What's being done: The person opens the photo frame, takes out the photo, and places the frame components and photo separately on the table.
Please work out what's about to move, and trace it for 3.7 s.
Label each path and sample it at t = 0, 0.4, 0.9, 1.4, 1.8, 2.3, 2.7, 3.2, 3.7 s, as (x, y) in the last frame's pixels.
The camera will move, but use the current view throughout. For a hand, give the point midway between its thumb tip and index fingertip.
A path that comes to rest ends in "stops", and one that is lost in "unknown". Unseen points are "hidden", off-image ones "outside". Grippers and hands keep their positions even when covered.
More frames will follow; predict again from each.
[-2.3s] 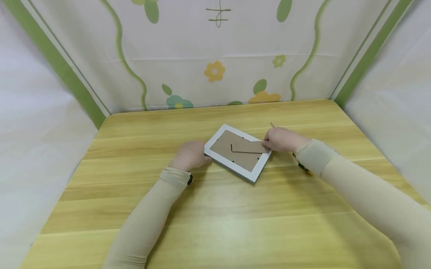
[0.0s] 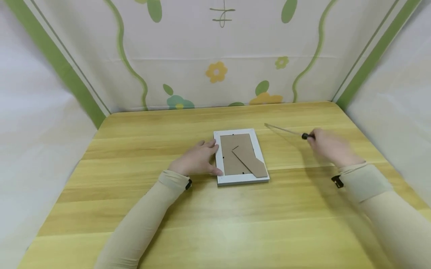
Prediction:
black and yellow screwdriver: (302, 135) (283, 132) (275, 145) (270, 147) (268, 147) (266, 143) (266, 144) (262, 141) (250, 133)
right hand: (309, 141) (295, 132) (285, 143) (282, 145) (280, 145) (277, 139) (275, 141) (271, 137) (258, 129)

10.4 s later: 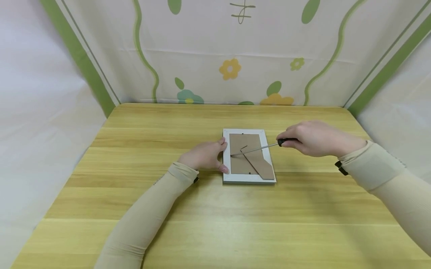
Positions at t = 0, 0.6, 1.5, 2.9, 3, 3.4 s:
black and yellow screwdriver: (272, 145) (262, 137) (236, 137) (244, 133) stops
right hand: (282, 144) (278, 132) (241, 121) (251, 127) (248, 125) (248, 123)

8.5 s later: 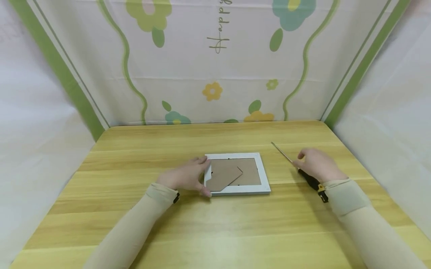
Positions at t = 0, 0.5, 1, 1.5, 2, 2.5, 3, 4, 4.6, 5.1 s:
black and yellow screwdriver: (298, 167) (301, 167) (284, 152) (257, 163) (254, 165) (253, 164) (253, 163) (251, 164) (243, 153) (230, 149)
right hand: (297, 163) (304, 172) (289, 158) (264, 165) (260, 167) (259, 166) (258, 166) (257, 168) (248, 158) (236, 153)

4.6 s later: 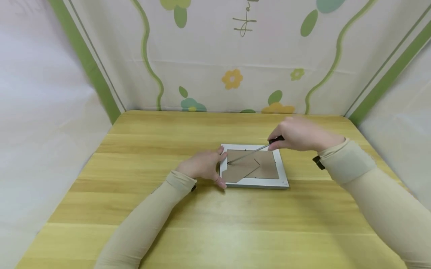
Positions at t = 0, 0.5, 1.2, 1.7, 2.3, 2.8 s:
black and yellow screwdriver: (265, 146) (253, 140) (239, 144) (263, 145) (260, 145) hidden
right hand: (273, 151) (262, 144) (244, 143) (270, 149) (272, 147) unknown

